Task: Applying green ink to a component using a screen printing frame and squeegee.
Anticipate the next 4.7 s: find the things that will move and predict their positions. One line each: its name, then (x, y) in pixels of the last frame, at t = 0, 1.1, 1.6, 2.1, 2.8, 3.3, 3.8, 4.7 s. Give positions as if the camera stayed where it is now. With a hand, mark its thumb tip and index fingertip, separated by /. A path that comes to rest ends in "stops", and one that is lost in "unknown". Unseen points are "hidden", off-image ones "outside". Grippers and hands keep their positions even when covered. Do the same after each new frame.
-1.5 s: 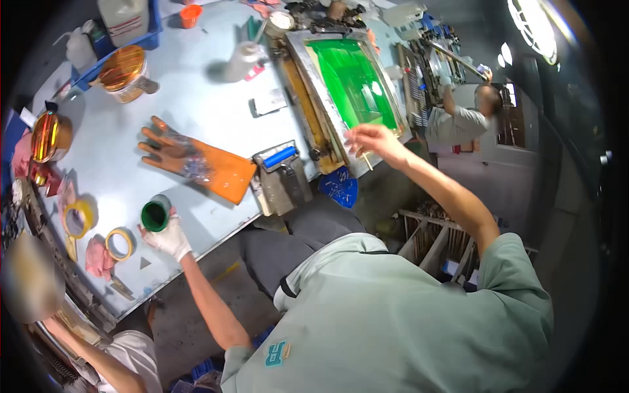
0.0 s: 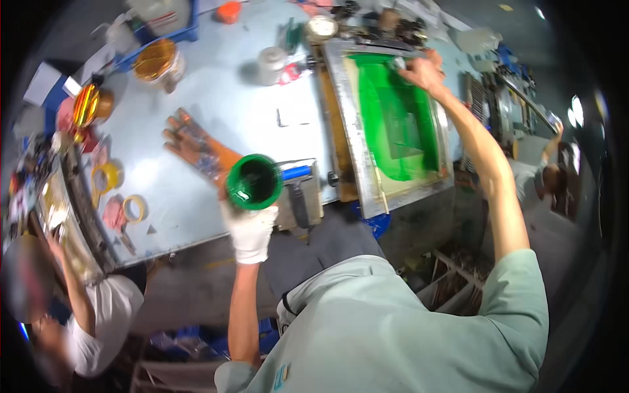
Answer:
patterned cup of green ink: (254, 184) (359, 87) (367, 86) (400, 91) (409, 93) (375, 90) (376, 94) (368, 93)
small metal-handled squeegee: (396, 67) (389, 68) (402, 95) (439, 94) (434, 95) (401, 86) (417, 81) (379, 66)
left hand: (272, 204)/(247, 178) (354, 110)/(339, 82) (360, 107)/(348, 77) (390, 112)/(379, 85) (403, 116)/(387, 86) (370, 113)/(356, 81) (370, 116)/(359, 85) (365, 117)/(350, 85)
right hand: (404, 72)/(413, 72) (401, 76)/(402, 73) (418, 105)/(414, 91) (441, 106)/(440, 92) (434, 106)/(440, 88) (415, 93)/(413, 90) (427, 89)/(427, 84) (391, 72)/(393, 69)

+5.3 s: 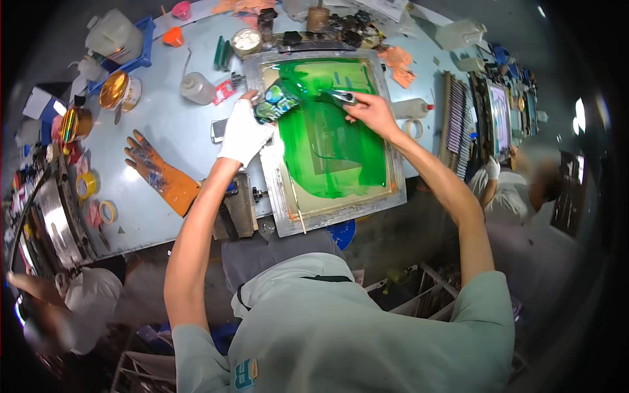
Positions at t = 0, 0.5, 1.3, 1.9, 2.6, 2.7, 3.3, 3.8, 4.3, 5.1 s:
patterned cup of green ink: (278, 100) (314, 95) (296, 104) (286, 107) (271, 108) (271, 105) (313, 98) (323, 99) (293, 104) (294, 113)
small metal-handled squeegee: (336, 97) (360, 97) (346, 98) (355, 68) (311, 99) (309, 106) (363, 97) (362, 92) (357, 103) (358, 63)
left hand: (272, 121)/(256, 91) (304, 121)/(289, 88) (292, 130)/(273, 99) (281, 134)/(262, 102) (268, 132)/(250, 103) (266, 130)/(249, 102) (302, 123)/(289, 91) (314, 126)/(298, 95) (288, 129)/(273, 98) (288, 138)/(273, 106)
right hand: (347, 112)/(342, 102) (362, 111)/(362, 87) (363, 106)/(356, 94) (352, 75)/(365, 74) (324, 107)/(315, 95) (325, 113)/(316, 102) (364, 111)/(363, 89) (370, 107)/(369, 87) (370, 110)/(369, 103) (353, 68)/(367, 69)

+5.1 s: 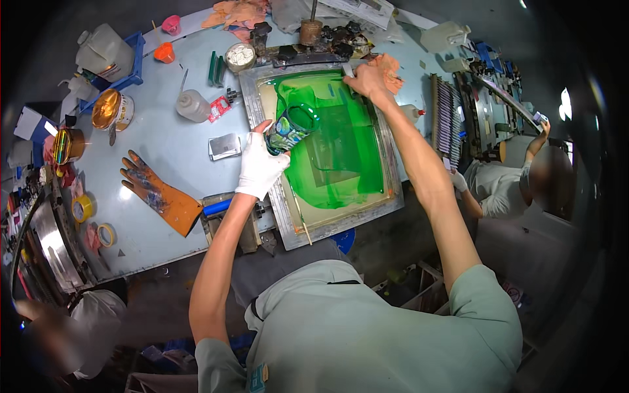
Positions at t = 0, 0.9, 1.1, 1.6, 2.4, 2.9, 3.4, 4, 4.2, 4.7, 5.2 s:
patterned cup of green ink: (291, 129) (261, 133) (262, 128) (303, 116) (296, 125) (277, 138) (278, 147) (256, 137) (268, 133) (304, 125) (302, 130)
small metal-handled squeegee: (348, 73) (300, 119) (309, 128) (356, 115) (338, 108) (311, 112) (277, 85) (300, 135) (333, 123) (348, 120) (356, 127)
left hand: (286, 154)/(269, 122) (261, 158)/(243, 129) (260, 152)/(241, 123) (295, 141)/(279, 108) (292, 150)/(274, 118) (277, 162)/(256, 131) (278, 172)/(258, 143) (259, 162)/(239, 135) (266, 158)/(243, 129) (302, 154)/(282, 119) (296, 160)/(272, 128)
right hand: (343, 79)/(356, 78) (313, 126)/(308, 121) (325, 132)/(314, 119) (357, 130)/(354, 105) (356, 118)/(345, 103) (326, 112)/(326, 107) (283, 94)/(296, 88) (317, 138)/(303, 129) (340, 138)/(332, 120) (358, 134)/(352, 113) (366, 125)/(358, 116)

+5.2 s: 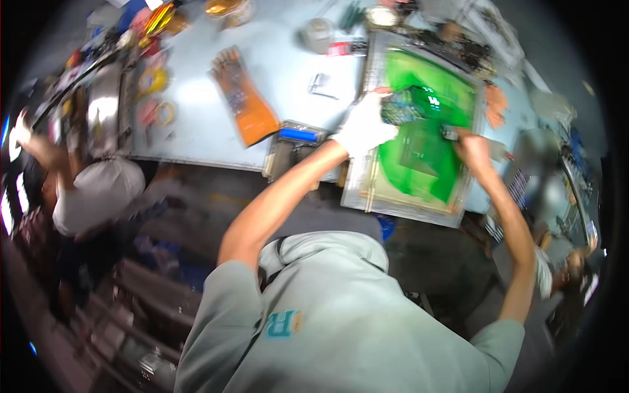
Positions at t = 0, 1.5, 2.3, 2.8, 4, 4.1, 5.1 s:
patterned cup of green ink: (410, 105) (364, 95) (403, 109) (394, 112) (368, 95) (368, 95) (427, 148)
small metal-handled squeegee: (449, 133) (409, 131) (447, 128) (451, 101) (386, 132) (387, 135) (464, 188)
left hand: (393, 128)/(384, 89) (356, 119)/(348, 85) (390, 134)/(386, 97) (380, 137)/(377, 99) (364, 126)/(353, 86) (364, 126)/(352, 87) (406, 165)/(416, 127)
right hand: (458, 136)/(455, 124) (417, 145)/(420, 135) (458, 151)/(461, 132) (459, 116)/(459, 115) (397, 149)/(399, 143) (399, 152)/(400, 145) (459, 195)/(472, 178)

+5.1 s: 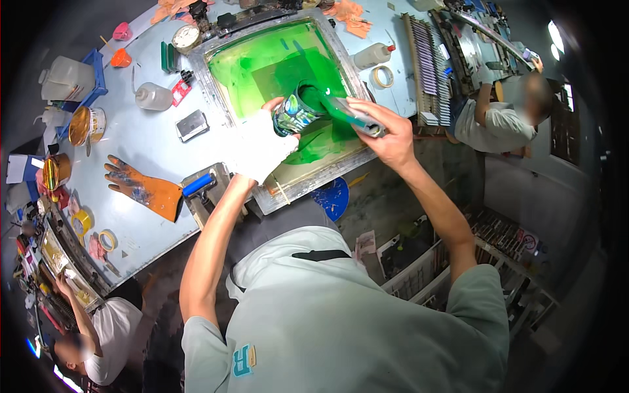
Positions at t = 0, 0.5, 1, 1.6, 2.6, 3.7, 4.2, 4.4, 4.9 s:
patterned cup of green ink: (300, 109) (306, 112) (310, 111) (293, 106) (291, 98) (103, 88) (139, 31) (156, 28) (156, 28)
small metal-handled squeegee: (353, 117) (356, 86) (351, 79) (348, 70) (338, 80) (353, 88) (353, 88) hidden hidden
left hand: (292, 138)/(277, 100) (300, 141)/(284, 100) (297, 136)/(283, 98) (290, 141)/(272, 106) (288, 134)/(264, 97) (127, 98)/(114, 92) (147, 39)/(144, 34) (144, 68)/(138, 62) (180, 214)/(171, 202)
right hand: (355, 127)/(353, 103) (367, 97)/(363, 79) (349, 63)/(362, 82) (360, 77)/(353, 81) (354, 93)/(347, 74) (403, 95)/(398, 96) (333, 251)/(327, 250) (318, 239)/(315, 235) (288, 224)/(288, 228)

